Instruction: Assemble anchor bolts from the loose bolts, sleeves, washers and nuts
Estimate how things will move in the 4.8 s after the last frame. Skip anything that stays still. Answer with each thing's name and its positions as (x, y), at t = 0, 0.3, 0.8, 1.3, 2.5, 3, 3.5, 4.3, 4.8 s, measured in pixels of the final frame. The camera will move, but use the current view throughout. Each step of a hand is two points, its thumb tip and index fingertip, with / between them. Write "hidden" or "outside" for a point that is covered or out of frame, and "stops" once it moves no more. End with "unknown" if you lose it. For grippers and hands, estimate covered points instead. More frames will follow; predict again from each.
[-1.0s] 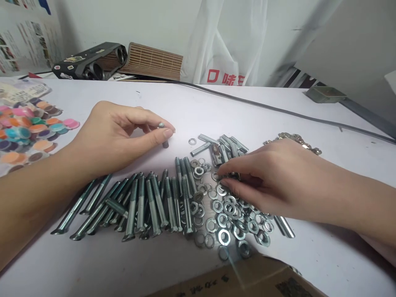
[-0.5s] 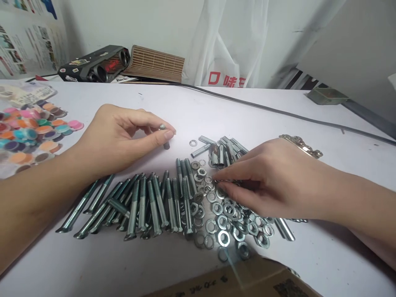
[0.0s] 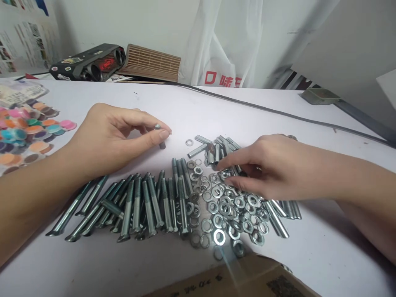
right hand: (231, 179)/(220, 178) (239, 169)/(242, 178) (255, 168)/(244, 172) (259, 167)/(259, 173) (261, 192)/(244, 201) (251, 205)/(257, 214) (246, 187)/(253, 198) (231, 228)/(232, 233) unknown

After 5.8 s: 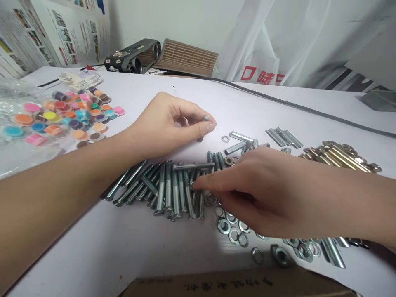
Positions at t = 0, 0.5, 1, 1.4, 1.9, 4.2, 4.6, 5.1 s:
thin steel bolt: (194, 167) (195, 140) stops
left hand: (215, 126)/(213, 128) (216, 126)/(212, 127) (216, 128)/(213, 128) (216, 127)/(213, 127) (219, 125)/(213, 126) (225, 124)/(207, 124) (223, 126)/(208, 126) (221, 123)/(207, 125)
right hand: (230, 197)/(221, 207) (236, 192)/(232, 200) (227, 198)/(245, 209) (241, 203)/(263, 211) (267, 213)/(253, 225) unknown

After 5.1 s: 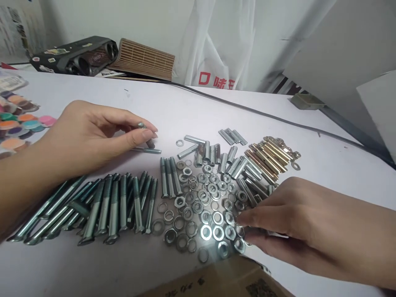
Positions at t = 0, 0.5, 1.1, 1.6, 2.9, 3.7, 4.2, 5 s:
small spring washer: hidden hidden hidden (233, 193) (226, 192) (155, 125) (136, 126) (144, 134)
left hand: (160, 134)/(155, 134) (157, 132)/(154, 133) (158, 133)/(155, 133) (158, 133)/(154, 132) (158, 135)/(158, 134) (155, 137)/(161, 133) (154, 139)/(160, 136) (154, 146)/(160, 129)

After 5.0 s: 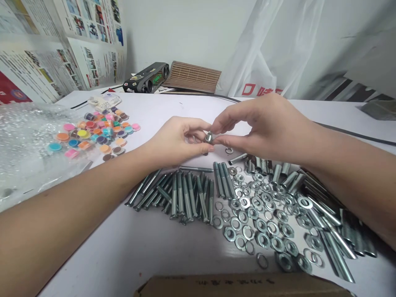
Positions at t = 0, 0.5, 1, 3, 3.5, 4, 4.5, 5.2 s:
left hand: (215, 150)/(217, 135) (217, 148)/(216, 133) (222, 147)/(217, 138) (220, 144)/(213, 141) (220, 144)/(214, 142) (220, 145)/(215, 143) (220, 145)/(214, 142) (225, 144)/(214, 143)
right hand: (218, 141)/(215, 136) (228, 132)/(225, 125) (251, 144)/(253, 144) (299, 226)/(278, 210) (299, 223)/(280, 205) (278, 208)/(267, 198) unknown

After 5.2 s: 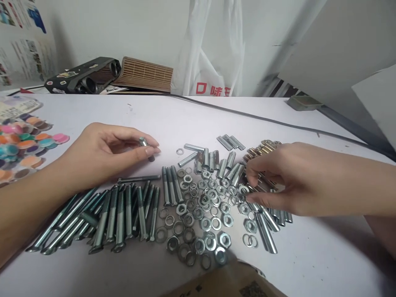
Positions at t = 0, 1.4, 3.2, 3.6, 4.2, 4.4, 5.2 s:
bolt with metal sleeve: (147, 149) (147, 149) (147, 150) (147, 151) (144, 152) (144, 153) (139, 148)
small hex nut: hidden hidden (225, 208) (223, 210) (218, 198) (216, 193) (131, 144)
left hand: (162, 151)/(158, 149) (161, 152)/(159, 150) (160, 151)/(158, 149) (160, 153)/(158, 150) (155, 152)/(158, 148) (156, 153)/(155, 148) (152, 159)/(154, 154)
right hand: (254, 193)/(268, 193) (234, 194)/(224, 203) (223, 213)/(234, 213) (232, 216)/(232, 217) (221, 219)/(221, 206) (216, 212)/(223, 204) (135, 158)/(126, 144)

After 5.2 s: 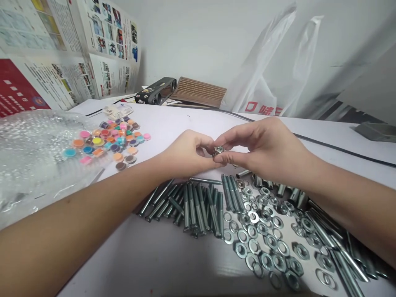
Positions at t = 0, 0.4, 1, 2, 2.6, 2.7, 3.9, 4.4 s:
bolt with metal sleeve: (216, 153) (216, 154) (215, 154) (214, 155) (216, 155) (218, 157) (222, 146) (232, 147)
small hex nut: (219, 149) (219, 152) (218, 151) (216, 153) (219, 155) (222, 153) (234, 144) (243, 139)
left hand: (233, 164)/(222, 160) (231, 168)/(222, 157) (231, 166)/(225, 158) (230, 166)/(224, 160) (229, 166)/(227, 160) (225, 170)/(227, 160) (215, 150)/(218, 147) (229, 158)/(227, 158)
right hand: (221, 161)/(213, 149) (220, 165)/(212, 150) (239, 139)/(256, 166) (234, 150)/(237, 171) (231, 161)/(211, 154) (230, 158)/(214, 152) (235, 150)/(241, 153) (242, 157)/(232, 143)

